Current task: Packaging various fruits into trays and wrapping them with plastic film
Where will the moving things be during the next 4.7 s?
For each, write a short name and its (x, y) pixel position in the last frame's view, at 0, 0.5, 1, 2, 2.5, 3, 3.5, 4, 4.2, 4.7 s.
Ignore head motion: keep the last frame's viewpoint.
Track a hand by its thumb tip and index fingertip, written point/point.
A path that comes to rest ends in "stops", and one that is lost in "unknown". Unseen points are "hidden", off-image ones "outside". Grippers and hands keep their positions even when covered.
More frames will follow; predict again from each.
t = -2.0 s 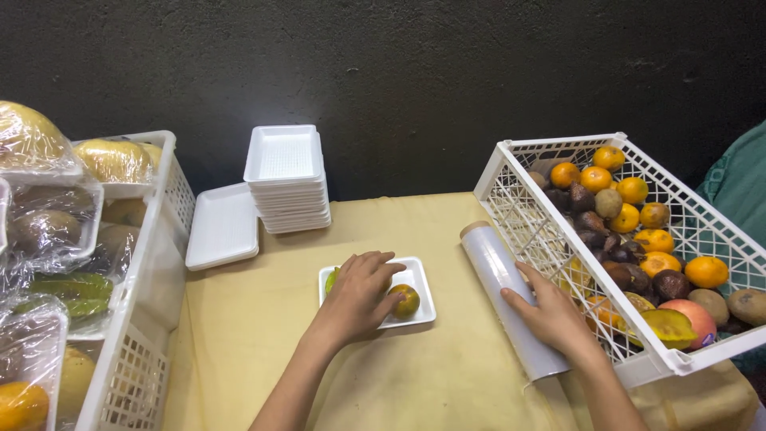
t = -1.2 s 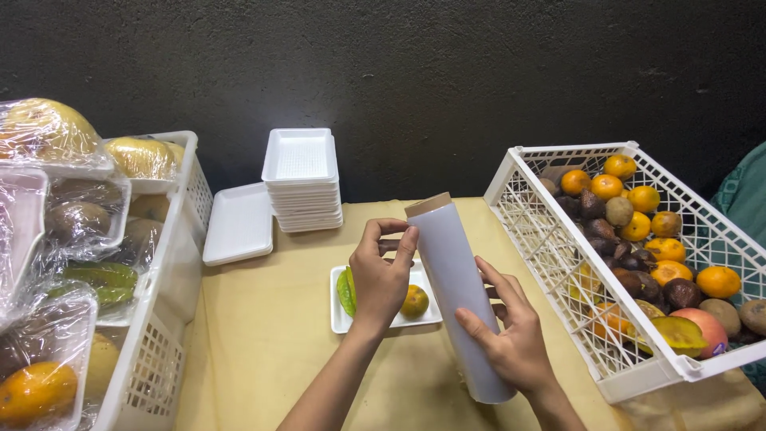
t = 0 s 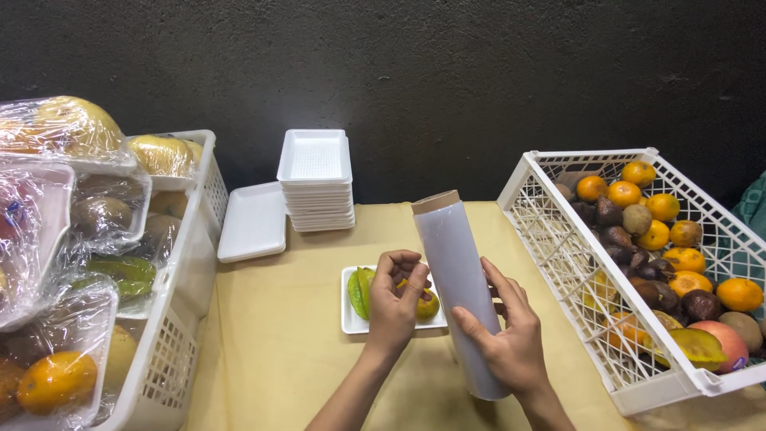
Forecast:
roll of clear plastic film: (461, 296) (462, 295) (463, 293) (460, 295) (462, 294) (465, 294) (466, 290) (466, 283) (470, 278) (491, 259)
left hand: (423, 267)/(419, 261) (434, 273)/(430, 276) (427, 271)/(424, 279) (422, 269)/(421, 276) (422, 274)/(422, 274) (444, 290)/(437, 291) (436, 289)/(433, 297) (456, 301)/(444, 291) (454, 307)/(445, 311) (444, 302)/(439, 305)
right hand: (459, 311)/(485, 262) (459, 309)/(487, 261) (460, 308)/(487, 260) (461, 308)/(480, 260) (466, 303)/(481, 259) (474, 299)/(483, 259) (468, 298)/(484, 255) (461, 292)/(488, 251) (466, 286)/(495, 250) (489, 269)/(513, 237)

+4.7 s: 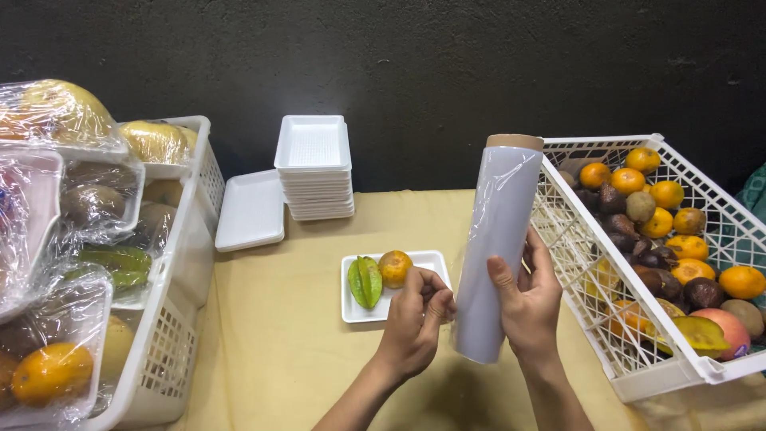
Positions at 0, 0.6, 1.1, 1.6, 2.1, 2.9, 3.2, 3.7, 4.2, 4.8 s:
roll of clear plastic film: (496, 248) (502, 247) (509, 246) (512, 248) (496, 247) (511, 242) (521, 235) (504, 235) (486, 250) (480, 276)
left hand: (447, 292)/(441, 295) (461, 326)/(452, 295) (456, 317)/(450, 320) (456, 323)/(449, 326) (449, 324)/(441, 328) (456, 337)/(452, 340) (448, 345)/(441, 347) (454, 372)/(452, 373) (460, 279)/(442, 258) (425, 266)/(422, 270)
right hand: (494, 258)/(518, 226) (508, 252)/(517, 225) (516, 247)/(555, 206) (519, 249)/(556, 204) (505, 250)/(536, 203) (527, 236)/(554, 197) (527, 234)/(558, 193) (502, 241)/(530, 196) (479, 255)/(522, 203) (467, 286)/(472, 254)

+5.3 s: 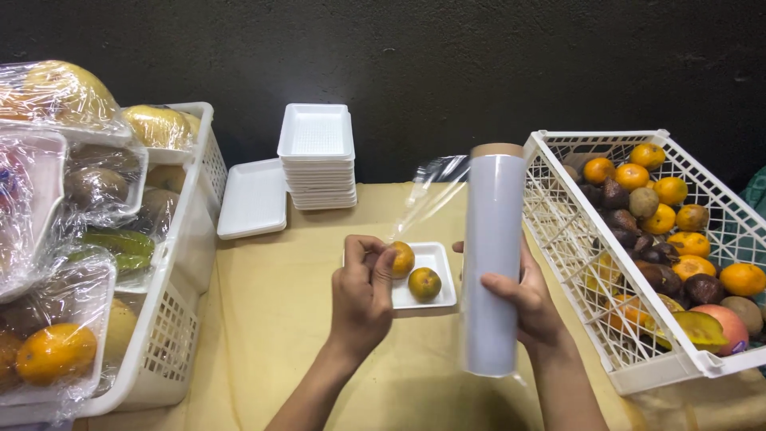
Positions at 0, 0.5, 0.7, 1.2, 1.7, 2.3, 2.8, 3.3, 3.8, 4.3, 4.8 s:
roll of clear plastic film: (493, 260) (482, 260) (483, 257) (481, 247) (457, 246) (448, 244) (448, 245) (461, 245) (466, 251) (473, 259) (472, 259)
left hand: (388, 249)/(383, 253) (346, 250)/(345, 252) (349, 255)/(359, 246) (340, 253)/(360, 238) (327, 273)/(340, 255) (417, 341)/(429, 340) (416, 319)/(419, 324) (406, 314)/(408, 319) (394, 316)/(400, 319) (422, 360)/(421, 371) (344, 254)/(333, 263)
right hand: (478, 279)/(488, 232) (463, 264)/(503, 200) (477, 244)/(504, 198) (478, 241)/(493, 203) (448, 241)/(473, 204) (441, 239)/(463, 204) (442, 239)/(464, 201) (453, 241)/(481, 199) (449, 242)/(468, 200) (463, 242)/(470, 213) (463, 250)/(484, 223)

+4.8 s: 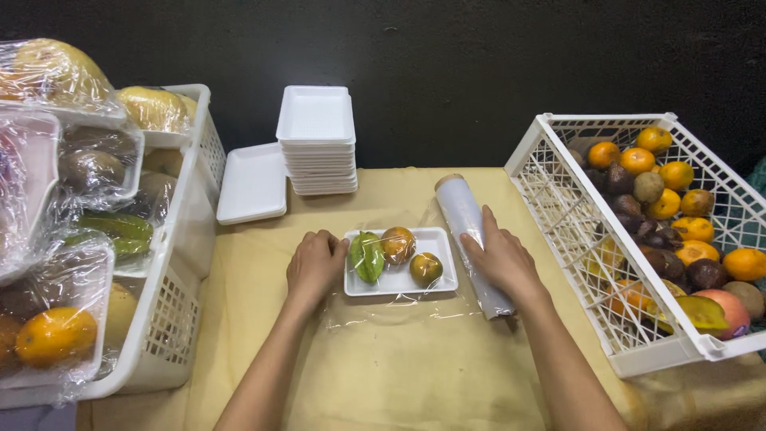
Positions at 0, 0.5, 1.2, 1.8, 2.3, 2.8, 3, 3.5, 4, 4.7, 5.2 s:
roll of clear plastic film: (475, 247) (491, 242) (486, 255) (488, 247) stops
left hand: (345, 241)/(335, 250) (304, 206)/(305, 212) (277, 219)/(277, 223) (272, 228)/(271, 231) (286, 258)/(295, 253) (269, 254)/(280, 245) (332, 237)/(327, 217) (399, 257)/(361, 232) (401, 262)/(354, 230) (394, 263)/(345, 237) (391, 269)/(346, 237)
right hand: (466, 237)/(488, 210) (487, 239)/(494, 212) (480, 255)/(492, 221) (491, 249)/(483, 232) (490, 251)/(480, 229) (486, 253)/(481, 231) (483, 255)/(479, 230) (443, 246)/(447, 216) (430, 253)/(445, 225) (409, 267)/(439, 232) (405, 281)/(429, 237)

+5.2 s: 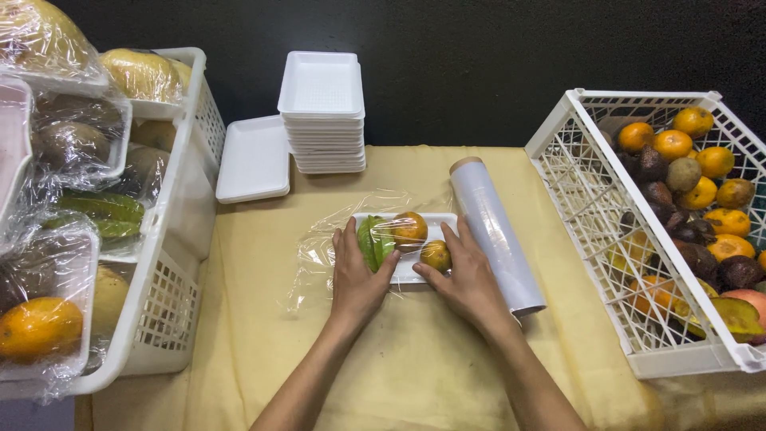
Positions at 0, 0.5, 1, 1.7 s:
white foam tray with starfruit and two oranges: (406, 248) (412, 239) (416, 235) (417, 232)
left hand: (400, 257)/(352, 221) (396, 242)/(355, 202) (400, 231)/(367, 201) (399, 226)/(376, 197)
right hand: (415, 270)/(442, 223) (420, 266)/(449, 226) (424, 262)/(453, 224) (428, 258)/(455, 220)

